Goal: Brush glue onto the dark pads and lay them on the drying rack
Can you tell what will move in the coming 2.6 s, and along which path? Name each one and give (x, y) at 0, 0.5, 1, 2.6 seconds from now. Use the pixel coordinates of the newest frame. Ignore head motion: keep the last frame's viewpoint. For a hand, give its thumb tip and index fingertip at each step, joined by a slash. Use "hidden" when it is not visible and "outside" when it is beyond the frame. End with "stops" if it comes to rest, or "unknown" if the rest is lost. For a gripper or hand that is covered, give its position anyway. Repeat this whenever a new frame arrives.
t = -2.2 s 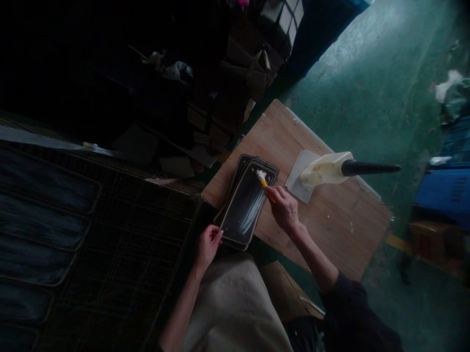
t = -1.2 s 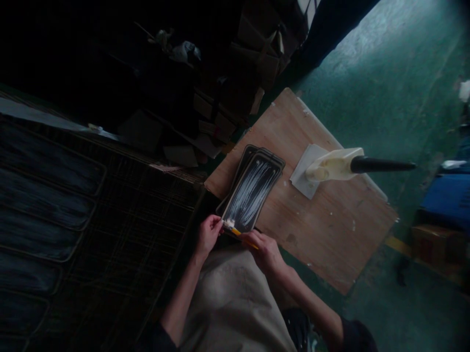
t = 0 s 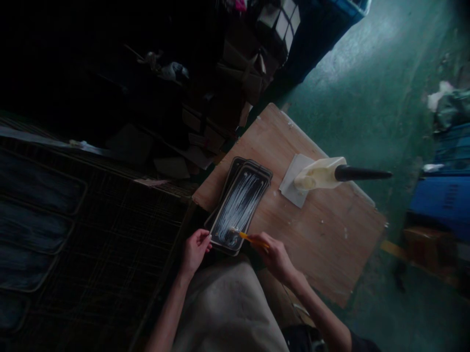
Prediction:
yellow-handled glue brush: (248, 238) (259, 189) (254, 217) (286, 223)
left hand: (212, 236)/(210, 235) (213, 235)/(210, 234) (213, 235)/(211, 234) (222, 243)/(220, 236)
right hand: (257, 239)/(252, 234) (266, 201)/(259, 194) (259, 231)/(254, 226) (293, 236)/(291, 224)

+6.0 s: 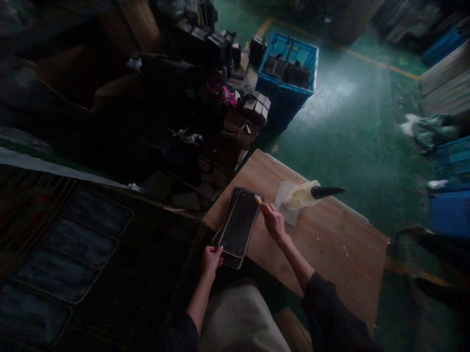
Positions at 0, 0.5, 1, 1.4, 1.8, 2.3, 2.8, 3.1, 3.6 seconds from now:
yellow-handled glue brush: (261, 203) (244, 246) (258, 207) (238, 235) (247, 210) (234, 225) (244, 239) (255, 212) (255, 229)
right hand: (263, 209)/(259, 205) (246, 254)/(244, 251) (260, 209)/(257, 206) (241, 243)/(237, 241) (250, 212)/(247, 210) (237, 233)/(233, 230) (248, 239)/(246, 238) (259, 221)/(257, 218) (259, 232)/(257, 230)

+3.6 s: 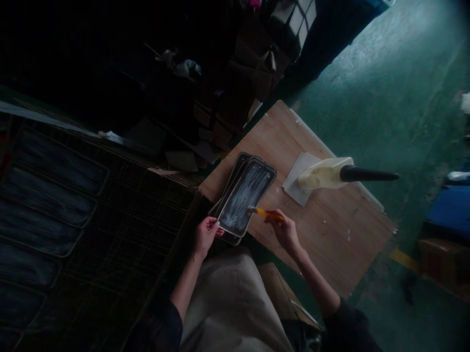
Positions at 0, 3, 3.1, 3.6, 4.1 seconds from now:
yellow-handled glue brush: (264, 213) outside outside outside (132, 338)
dark pad with tan edging: (246, 197) outside outside outside outside
left hand: (221, 221)/(218, 221) outside outside outside outside
right hand: (270, 218)/(267, 214) outside outside outside outside/(142, 329)

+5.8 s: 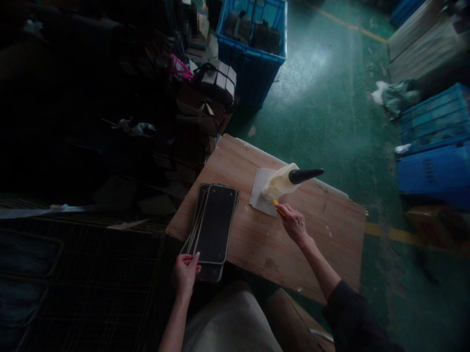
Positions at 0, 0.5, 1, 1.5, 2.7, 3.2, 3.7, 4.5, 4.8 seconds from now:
yellow-handled glue brush: (278, 205) (285, 203) (289, 212) (289, 213) (226, 231) (224, 217) (208, 253) (206, 219) (201, 261)
dark pad with tan edging: (216, 224) (219, 223) (219, 223) (216, 223) (200, 228) (198, 229) (192, 231) stops
right hand: (279, 211)/(275, 206) (285, 201)/(287, 201) (292, 210)/(291, 214) (290, 213)/(293, 213) (229, 242)/(227, 238) (228, 220)/(225, 218) (214, 261)/(212, 260) (210, 229)/(207, 226) (207, 268)/(204, 268)

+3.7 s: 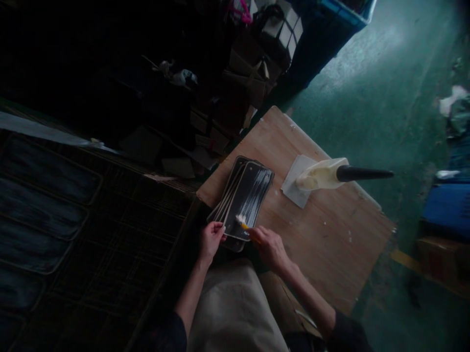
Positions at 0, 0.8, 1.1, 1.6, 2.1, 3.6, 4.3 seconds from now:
yellow-handled glue brush: (245, 227) (247, 193) (238, 232) (254, 217) (276, 194) (263, 235) (284, 184)
right hand: (252, 236)/(248, 234) (251, 204)/(247, 200) (244, 240)/(240, 239) (259, 225)/(256, 222) (279, 199)/(276, 195) (268, 237)/(265, 233) (288, 192)/(284, 187)

